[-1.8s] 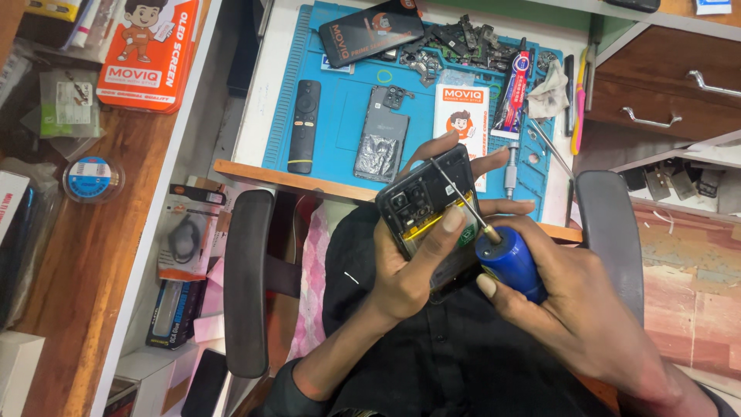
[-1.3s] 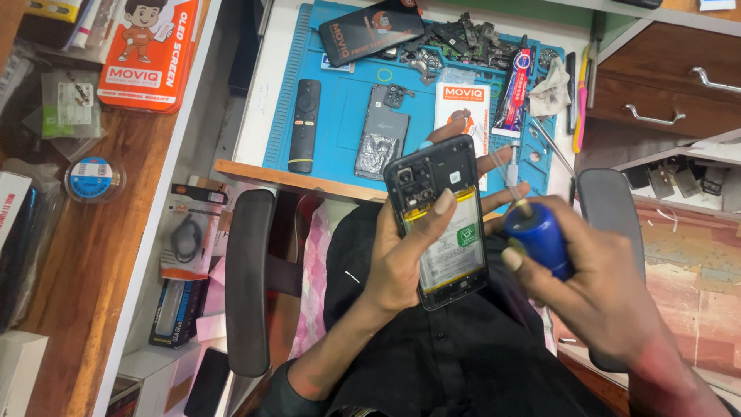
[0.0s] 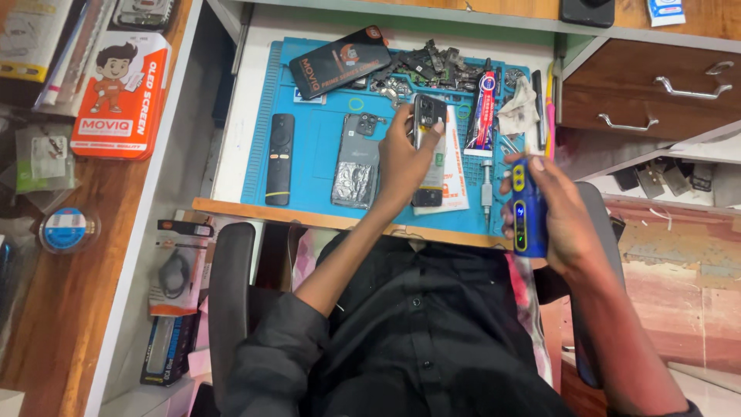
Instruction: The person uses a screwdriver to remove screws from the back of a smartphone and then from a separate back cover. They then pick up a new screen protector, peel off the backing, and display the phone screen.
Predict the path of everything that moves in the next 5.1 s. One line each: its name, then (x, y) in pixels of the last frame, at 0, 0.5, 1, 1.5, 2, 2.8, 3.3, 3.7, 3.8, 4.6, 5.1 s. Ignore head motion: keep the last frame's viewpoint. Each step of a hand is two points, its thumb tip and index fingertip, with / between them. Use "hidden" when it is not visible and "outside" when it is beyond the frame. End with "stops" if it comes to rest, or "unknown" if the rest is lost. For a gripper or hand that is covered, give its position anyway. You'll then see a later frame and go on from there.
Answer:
smartphone with exposed battery: (430, 151) (445, 158) (420, 157) stops
blue electric screwdriver: (527, 208) (520, 222) (487, 243) (444, 246) (433, 263) (471, 235) (465, 236) (414, 267) (417, 273) (433, 271) (433, 259)
gray phone back cover: (358, 162) (358, 162) (358, 162) (358, 162) (358, 162) (348, 126) (318, 113) (319, 154) (315, 157) (316, 168) (322, 170)
left hand: (442, 126)/(424, 108) (445, 150)/(436, 102) (479, 145)/(506, 142) (399, 176)/(419, 179) (339, 142)/(330, 140) (353, 141)/(333, 142) (357, 124)/(321, 75) (267, 135)/(321, 86) (265, 139)/(319, 88) (266, 144)/(345, 102) (277, 149)/(358, 114)
right hand: (534, 162)/(509, 163) (527, 168)/(494, 171) (487, 207)/(480, 173) (427, 239)/(434, 209) (410, 260)/(410, 251) (450, 222)/(446, 221) (442, 232)/(441, 218) (400, 276)/(397, 229) (397, 279)/(394, 237) (416, 279)/(409, 253) (416, 267)/(409, 241)

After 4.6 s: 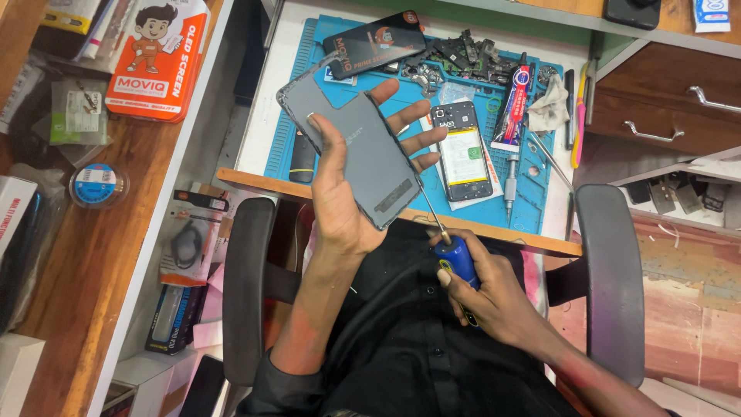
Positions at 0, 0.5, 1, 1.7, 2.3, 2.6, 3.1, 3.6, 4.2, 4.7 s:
blue electric screwdriver: (456, 265) (457, 253) (459, 249) (467, 241) (475, 235) (470, 238) (484, 235) (514, 229) (509, 230) (507, 238)
gray phone back cover: (357, 148) (363, 151) (371, 159) (393, 172) (411, 189) (410, 187) (414, 196) (424, 240) stops
left hand: (310, 119)/(392, 84) (322, 125)/(404, 98) (337, 128)/(417, 110) (363, 142)/(442, 136) (398, 159)/(455, 153) (398, 159)/(452, 150) (404, 163)/(453, 143) (438, 201)/(468, 160) (424, 176)/(465, 162) (418, 177)/(454, 150)
right hand: (439, 272)/(433, 245) (440, 260)/(434, 234) (440, 260)/(439, 226) (447, 253)/(450, 217) (453, 245)/(463, 208) (450, 248)/(461, 214) (463, 243)/(472, 206) (494, 249)/(502, 183) (491, 247)/(499, 189) (486, 252)/(499, 198)

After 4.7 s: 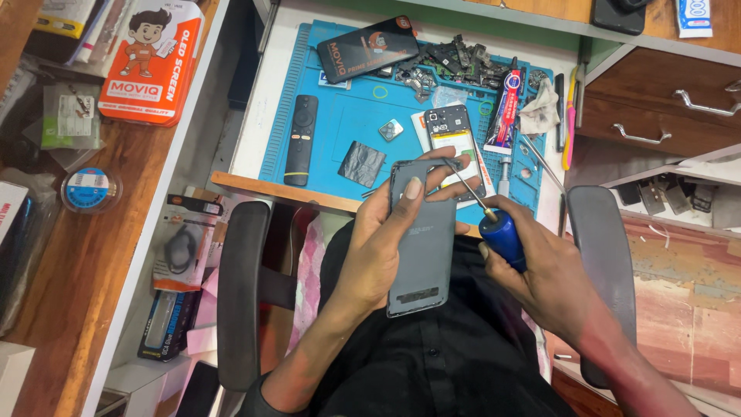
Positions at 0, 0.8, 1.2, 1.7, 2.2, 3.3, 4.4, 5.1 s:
blue electric screwdriver: (502, 240) (517, 242) (517, 231) (518, 232) (544, 206) (602, 180) (482, 264) (491, 266)
gray phone back cover: (421, 239) (415, 249) (408, 262) (407, 258) (394, 278) (383, 287) (352, 172) (356, 174)
left hand: (413, 180)/(449, 153) (426, 191)/(452, 150) (430, 193)/(472, 199) (429, 190)/(473, 193) (440, 218)/(475, 218) (433, 235)/(462, 204) (396, 176)/(419, 154) (394, 180)/(417, 159)
right hand: (481, 253)/(494, 200) (494, 261)/(498, 195) (502, 263)/(500, 186) (504, 262)/(502, 191) (556, 242)/(522, 172) (567, 202)/(562, 153) (469, 283)/(457, 233) (474, 286)/(465, 240)

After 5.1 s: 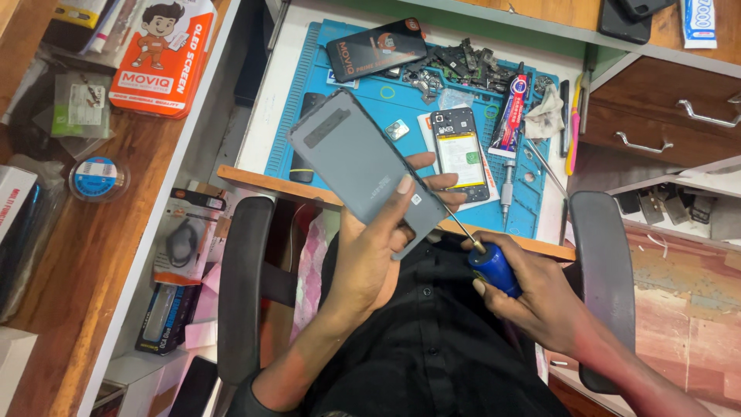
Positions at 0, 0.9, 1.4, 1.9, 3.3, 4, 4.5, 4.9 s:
blue electric screwdriver: (494, 269) (486, 259) (476, 260) (480, 261) (478, 260) (471, 263) (475, 257) (472, 252)
gray phone back cover: (365, 173) (375, 171) (381, 174) (380, 175) (387, 179) (386, 176) (389, 180) (395, 186)
left hand: (404, 180)/(426, 159) (414, 186)/(437, 157) (417, 189)/(448, 181) (413, 186)/(449, 181) (358, 162)/(415, 127) (352, 160)/(423, 128) (369, 167)/(423, 132) (385, 172)/(429, 146)
right hand: (477, 288)/(469, 242) (466, 272)/(461, 231) (455, 276)/(449, 235) (460, 277)/(461, 232) (455, 271)/(455, 240) (453, 274)/(453, 233) (457, 269)/(459, 225) (456, 266)/(458, 224)

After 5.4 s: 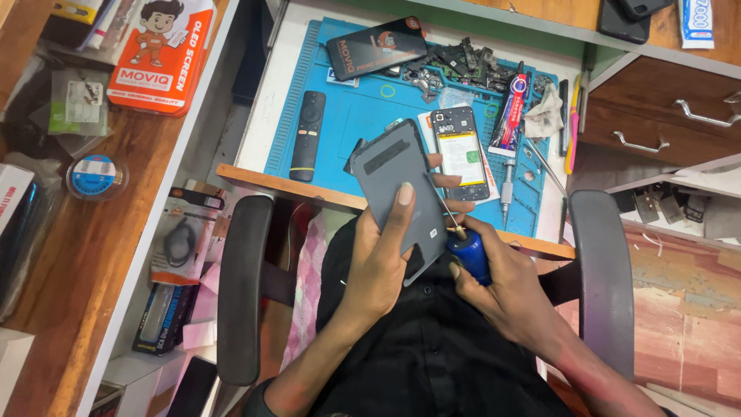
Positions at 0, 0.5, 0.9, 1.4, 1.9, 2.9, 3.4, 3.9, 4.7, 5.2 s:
blue electric screwdriver: (469, 255) (472, 257) (473, 254) (474, 252) (475, 258) (477, 244) (473, 247) (480, 248) (527, 238) (462, 315)
gray phone back cover: (401, 199) (404, 204) (410, 210) (416, 214) (413, 213) (417, 218) (416, 222) (421, 227) (438, 240) (333, 160)
left hand: (402, 187)/(436, 161) (406, 192)/(436, 162) (411, 198)/(442, 170) (418, 203)/(449, 175) (411, 198)/(441, 166) (421, 206)/(450, 178) (418, 208)/(444, 178) (427, 212)/(458, 193) (435, 227)/(434, 150) (362, 158)/(408, 155)
right hand: (452, 269)/(459, 220) (454, 272)/(461, 223) (455, 268)/(459, 221) (455, 260)/(460, 224) (456, 273)/(465, 225) (458, 256)/(459, 218) (454, 258)/(459, 215) (460, 258)/(465, 215) (505, 212)/(512, 176) (441, 320)/(424, 272)

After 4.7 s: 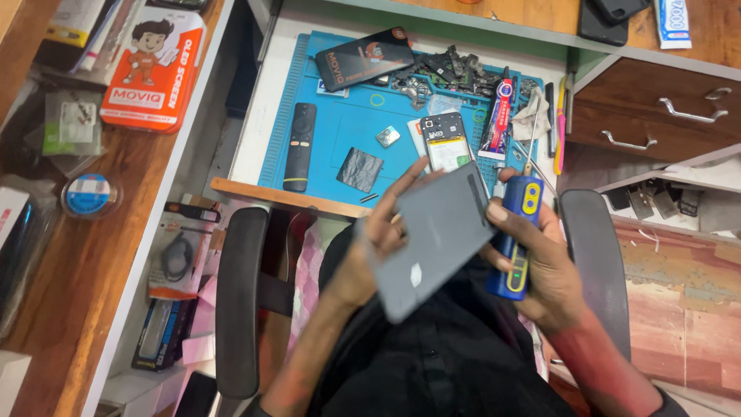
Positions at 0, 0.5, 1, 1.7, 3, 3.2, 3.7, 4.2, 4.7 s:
blue electric screwdriver: (516, 236) (455, 315) (457, 330) (458, 326) (454, 298) (451, 296) (455, 283) stops
gray phone back cover: (428, 241) (322, 167) (305, 184) (303, 208) (312, 199) (313, 202) (309, 195) (326, 194) (320, 200)
left hand: (424, 228)/(422, 154) (350, 164)/(395, 159) (343, 182)/(383, 169) (351, 196)/(386, 169) (343, 178)/(374, 154) (346, 179)/(372, 153) (346, 169)/(382, 154) (364, 170)/(392, 154) (361, 174)/(388, 156)
right hand: (494, 212)/(500, 177) (435, 320)/(417, 274) (437, 341)/(417, 299) (438, 333)/(419, 295) (433, 307)/(423, 260) (431, 303)/(423, 254) (435, 297)/(427, 246) (435, 285)/(432, 236) (437, 291)/(434, 240)

